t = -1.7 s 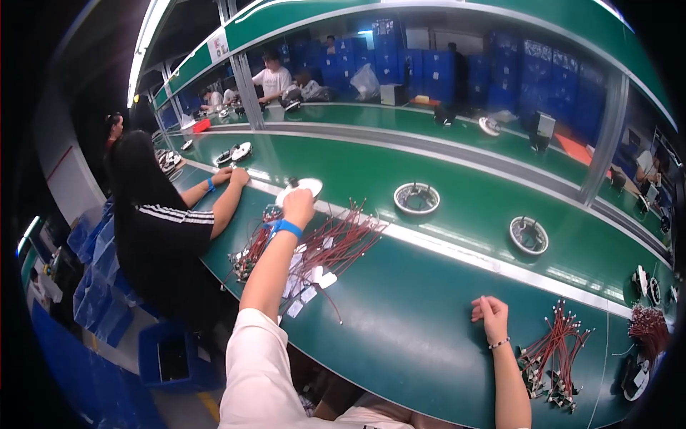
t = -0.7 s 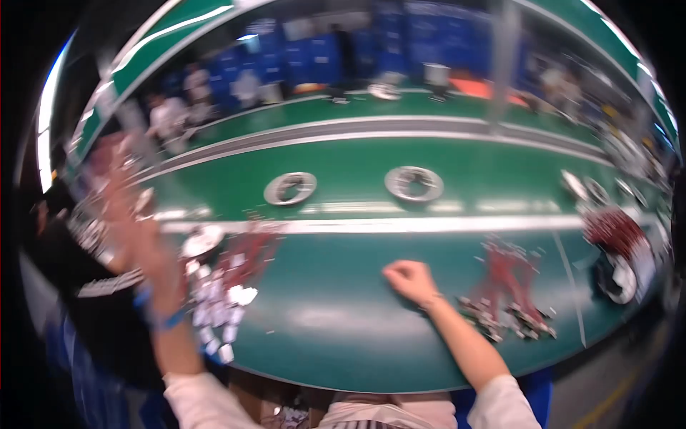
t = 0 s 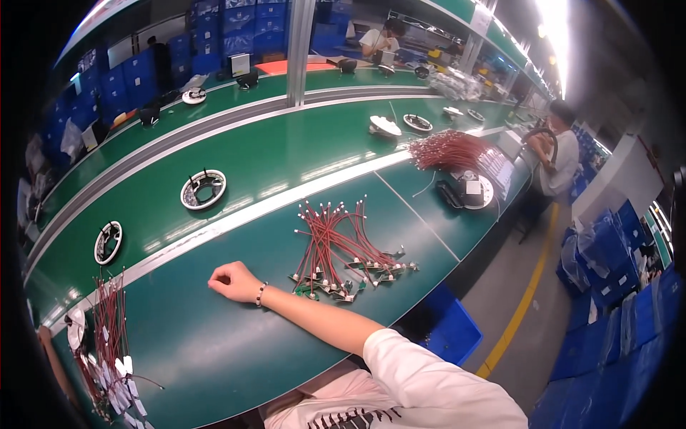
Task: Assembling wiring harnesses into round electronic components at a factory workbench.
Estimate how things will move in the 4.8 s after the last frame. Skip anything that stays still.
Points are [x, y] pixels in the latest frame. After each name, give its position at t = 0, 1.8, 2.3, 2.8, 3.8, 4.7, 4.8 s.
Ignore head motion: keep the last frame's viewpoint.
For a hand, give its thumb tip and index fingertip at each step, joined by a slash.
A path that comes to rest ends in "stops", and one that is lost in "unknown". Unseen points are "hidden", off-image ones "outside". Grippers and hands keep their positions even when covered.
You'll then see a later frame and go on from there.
red wire with white tag: hidden hidden hidden hidden [119, 314] [199, 307] [200, 306]
right hand: [211, 284]/[213, 285] [217, 287]/[219, 287] [214, 286]/[216, 286] [219, 285]/[221, 284] [223, 283]/[225, 284] [246, 257]/[253, 254] [265, 249]/[270, 246]

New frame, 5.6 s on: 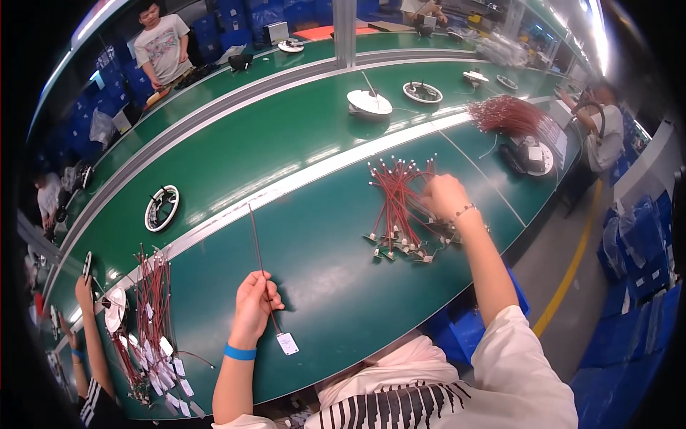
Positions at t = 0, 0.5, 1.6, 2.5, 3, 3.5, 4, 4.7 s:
round white and black motor assembly: [369, 104] [369, 104] [369, 104] [369, 104] [369, 104] [369, 104] [299, 105] [310, 111]
red wire with white tag: [264, 275] [271, 276] [286, 285] [301, 270] [325, 269] [337, 270] [341, 265] [352, 252]
red wire with small green circuit board: [431, 188] [448, 195] [288, 287] [303, 270] [325, 269] [336, 268] [339, 260] [351, 248]
left hand: [262, 275]/[268, 277] [268, 276]/[274, 276] [286, 286]/[294, 282] [294, 298]/[307, 303] [318, 305]/[326, 307] [299, 164]/[279, 130] [310, 146]/[301, 124] [245, 162]/[263, 167]
right hand: [426, 201]/[429, 198] [447, 186]/[447, 186] [292, 301]/[301, 310] [309, 236]/[298, 242] [337, 209]/[326, 220] [330, 211]/[321, 227] [335, 214]/[327, 228] [345, 202]/[340, 222]

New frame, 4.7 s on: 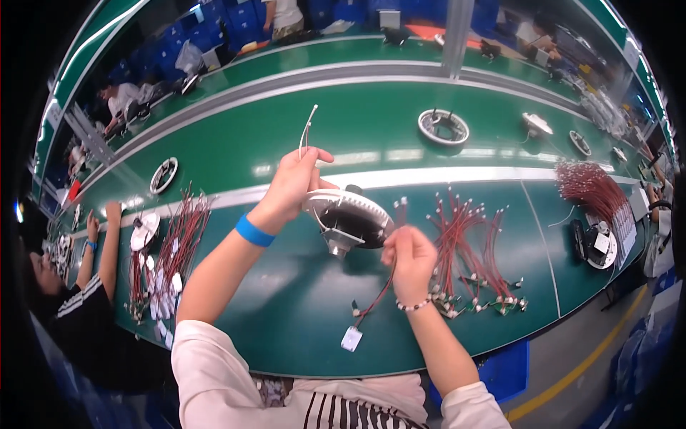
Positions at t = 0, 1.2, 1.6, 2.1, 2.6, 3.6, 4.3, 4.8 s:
round white and black motor assembly: [349, 218] [329, 302] [336, 332] [315, 323] [312, 327] [355, 312] [304, 316] [300, 306]
red wire with white tag: [388, 281] [388, 297] [403, 299] [340, 322] [337, 331] hidden hidden hidden
red wire with small green circuit board: [389, 277] [386, 295] [402, 297] [340, 322] [337, 331] hidden hidden hidden
left hand: [315, 147]/[332, 158] [269, 250]/[288, 259] [331, 301]/[332, 300] [329, 293]/[331, 309] [330, 294]/[333, 311] [311, 276]/[324, 292] [315, 271]/[335, 285] [325, 284]/[340, 293]
right hand: [402, 228]/[389, 246] [374, 234]/[371, 253] [385, 253]/[378, 240] [348, 327]/[349, 324] [349, 334]/[352, 332] [331, 326]/[335, 324] [344, 310]/[347, 310] [353, 313]/[356, 309]

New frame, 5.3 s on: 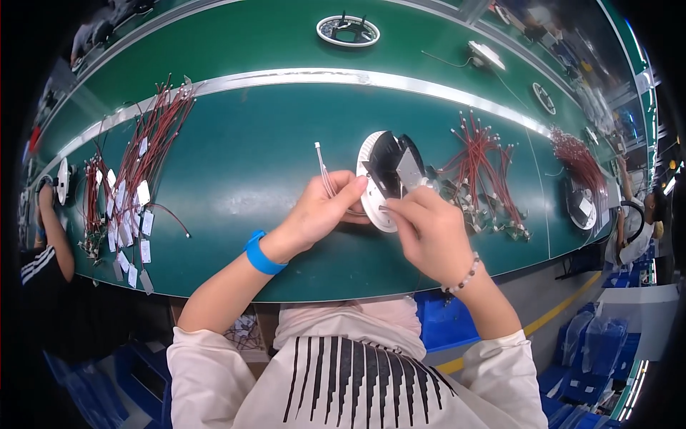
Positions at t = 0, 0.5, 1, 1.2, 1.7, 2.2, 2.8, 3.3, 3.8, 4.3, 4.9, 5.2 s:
round white and black motor assembly: [390, 177] [401, 184] [401, 186] [401, 184] [400, 186] [402, 187] [401, 187] [395, 193] [403, 204] [405, 202] [384, 207] [172, 142]
red wire with white tag: [384, 208] [390, 220] [397, 223] [396, 219] [396, 217] [367, 217] [366, 218] [365, 223] [361, 209] [355, 208] [388, 217] hidden
red wire with small green circuit board: [384, 208] [390, 220] [397, 223] [396, 219] [396, 217] [367, 217] [366, 218] [365, 223] [358, 204] [359, 195] hidden hidden
left hand: [362, 178]/[369, 197] [371, 206]/[373, 199] [378, 229]/[391, 214] [377, 226]/[390, 211] [380, 228]/[391, 214] [379, 225]/[389, 215] [382, 223]/[393, 213] [380, 227]/[393, 217] [285, 183]/[288, 189] [273, 164]/[263, 134] [364, 222]/[357, 220] [183, 157]/[172, 152]
right hand: [400, 215]/[394, 208] [406, 228]/[404, 221] [411, 230]/[409, 221] [412, 229]/[406, 218] [415, 231]/[407, 223] [417, 230]/[411, 223] [413, 224]/[407, 218] [407, 224]/[405, 206] [381, 171]/[378, 160] [385, 169]/[382, 157] [406, 163]/[398, 142] [401, 174]/[400, 161]

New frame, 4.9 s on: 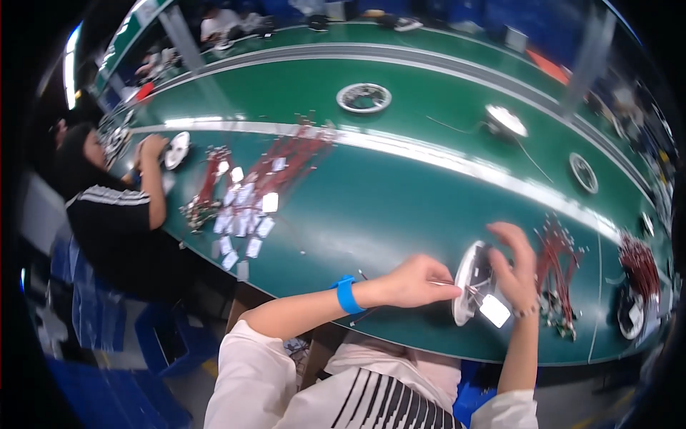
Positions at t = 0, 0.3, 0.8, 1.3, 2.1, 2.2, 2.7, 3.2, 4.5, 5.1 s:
round white and black motor assembly: [473, 282] [339, 181] [244, 137] stops
round white and black motor assembly: [505, 122] [505, 122] [505, 122] [489, 114] [489, 253] [510, 267] [504, 289] [482, 295] [455, 290] [454, 297]
left hand: [453, 290]/[447, 288] [331, 192]/[320, 183] [246, 133]/[245, 132] [454, 123]/[449, 117] [499, 200]/[489, 210] [496, 231]/[486, 232] [498, 128]/[505, 122] [466, 258]/[468, 254] [440, 276]/[452, 261] [447, 267]/[461, 255]
right hand: [496, 252]/[495, 234] [490, 260]/[492, 249] [455, 271]/[461, 259] [459, 267]/[463, 259] [504, 244]/[495, 225] [509, 248]/[498, 230] [519, 243]/[487, 248] [556, 258]/[520, 238] [479, 270]/[476, 259] [474, 271]/[476, 266]

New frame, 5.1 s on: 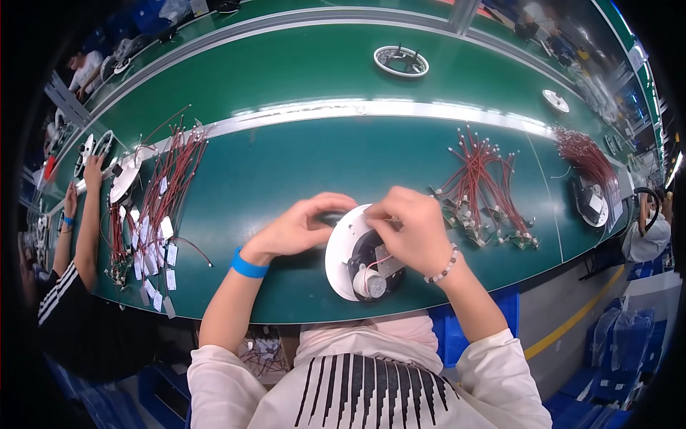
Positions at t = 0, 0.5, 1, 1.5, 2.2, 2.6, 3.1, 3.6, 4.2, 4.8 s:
round white and black motor assembly: [366, 254] [360, 260] [351, 261] [358, 248] [365, 243] [393, 241] stops
red wire with white tag: hidden hidden hidden [171, 209] [191, 156] [275, 161] [275, 159] [275, 157] [490, 212] [418, 259]
red wire with small green circuit board: hidden hidden hidden hidden hidden [502, 188] [513, 190] [543, 180] [478, 179] [422, 254]
left hand: [344, 225]/[358, 206] [323, 195]/[322, 204] [285, 164]/[283, 183] [178, 216]/[169, 213] [186, 158]/[193, 161] [278, 162]/[283, 165] unknown
right hand: [376, 218]/[375, 213] [367, 228]/[361, 204] [367, 221]/[363, 218] [386, 199]/[381, 199] [384, 197]/[378, 194] [490, 178]/[494, 172] [519, 188]/[524, 187] [555, 177]/[556, 177] [493, 193]/[481, 194] [450, 266]/[448, 262]

